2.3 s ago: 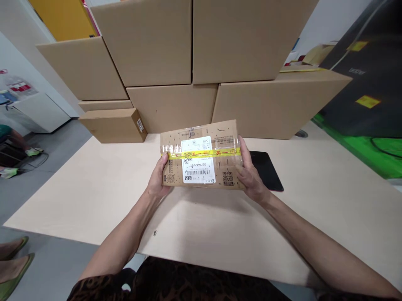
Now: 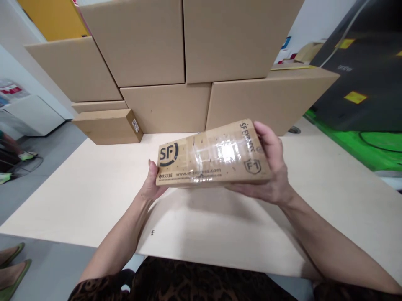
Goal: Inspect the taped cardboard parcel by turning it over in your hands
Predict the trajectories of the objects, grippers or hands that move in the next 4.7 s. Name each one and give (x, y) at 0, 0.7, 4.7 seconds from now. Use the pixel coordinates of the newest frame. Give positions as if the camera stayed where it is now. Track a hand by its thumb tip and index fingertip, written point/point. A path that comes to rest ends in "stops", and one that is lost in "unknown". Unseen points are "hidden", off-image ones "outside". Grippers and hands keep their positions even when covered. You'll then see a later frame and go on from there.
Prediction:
cardboard parcel with yellow tape: (212, 156) (201, 159) (210, 152)
left hand: (151, 158)/(177, 150) (167, 157)/(172, 150) unknown
right hand: (225, 190)/(251, 124) (228, 154)/(229, 123) (236, 156)/(246, 117)

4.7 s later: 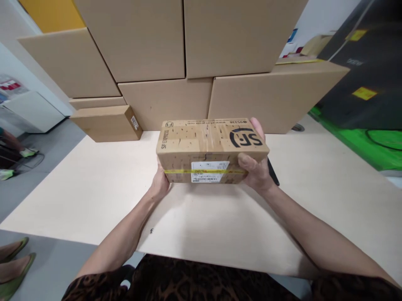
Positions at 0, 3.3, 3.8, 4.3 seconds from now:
cardboard parcel with yellow tape: (210, 150) (203, 153) (200, 150) (193, 164)
right hand: (238, 155)/(248, 114) (238, 147)/(221, 140) (214, 174)/(231, 128) unknown

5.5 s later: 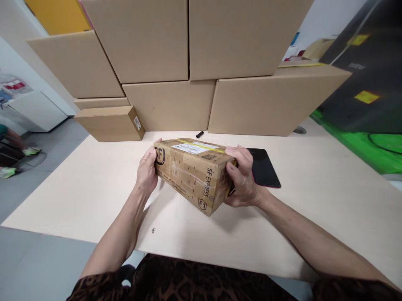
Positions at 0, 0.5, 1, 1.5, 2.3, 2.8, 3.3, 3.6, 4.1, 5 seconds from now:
cardboard parcel with yellow tape: (193, 172) (201, 155) (200, 159) (200, 158) (208, 167) (210, 143) (197, 167) (203, 174) (216, 146) (201, 147)
left hand: (156, 147)/(162, 143) (169, 162)/(167, 143) (176, 161)/(169, 145) (174, 160)/(168, 144) (184, 168)/(175, 142) (181, 166)/(174, 144) (174, 162)/(174, 155) (177, 163)/(181, 148) (189, 168)/(171, 145) (178, 158)/(172, 142)
right hand: (213, 191)/(226, 168) (217, 178)/(236, 130) (220, 159)/(222, 135) (238, 144)/(221, 132) (231, 149)/(231, 136) (237, 146)/(235, 135) unknown

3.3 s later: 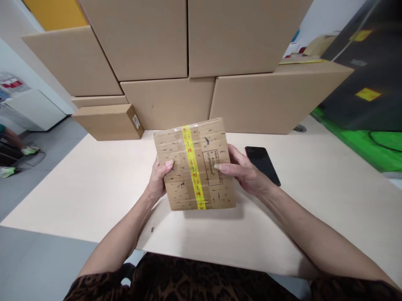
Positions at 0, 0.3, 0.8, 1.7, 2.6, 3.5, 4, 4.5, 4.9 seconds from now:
cardboard parcel with yellow tape: (196, 166) (202, 173) (215, 144) (200, 146) (190, 143) (197, 149) (197, 151) stops
black marker pen: hidden hidden hidden hidden (232, 165) (298, 141) (230, 170) (229, 169) (226, 202)
left hand: (173, 161)/(173, 154) (176, 162)/(181, 147) (188, 167)/(170, 143) (177, 157)/(171, 141) (164, 147)/(164, 145) (172, 150)/(163, 141) (176, 154)/(165, 143) stops

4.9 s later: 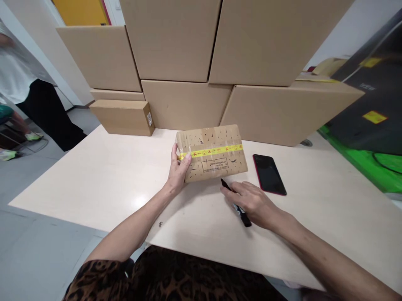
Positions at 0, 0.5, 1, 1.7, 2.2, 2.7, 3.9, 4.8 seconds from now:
cardboard parcel with yellow tape: (211, 153) (209, 150) (213, 148) (199, 137) (207, 144) (212, 148) (222, 153) (215, 158)
black marker pen: (236, 203) (236, 189) (231, 189) (231, 187) (246, 172) hidden hidden hidden
left hand: (190, 152)/(175, 141) (186, 149)/(175, 139) (185, 149)/(179, 138) (174, 144)/(170, 136) (181, 147)/(177, 139) (181, 150)/(181, 138) (174, 143)/(192, 143) (169, 157)/(176, 135)
right hand: (235, 190)/(221, 192) (240, 181)/(227, 179) (256, 150)/(245, 150) (229, 186)/(228, 176) (247, 148)/(241, 149) (234, 150)/(231, 137) (247, 149)/(249, 131) (270, 143)/(244, 131)

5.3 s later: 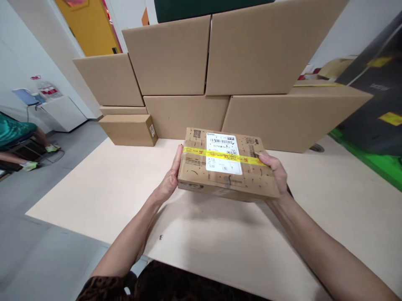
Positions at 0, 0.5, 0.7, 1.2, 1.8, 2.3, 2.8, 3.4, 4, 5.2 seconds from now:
cardboard parcel with yellow tape: (225, 163) (222, 168) (224, 169) stops
left hand: (172, 175)/(183, 148) (190, 169)/(189, 149) (191, 172)/(188, 150) (193, 174)/(189, 150) stops
right hand: (255, 153)/(245, 144) (250, 164)/(260, 145) (254, 160)/(263, 147) (258, 154)/(262, 148) (258, 155)/(257, 147) stops

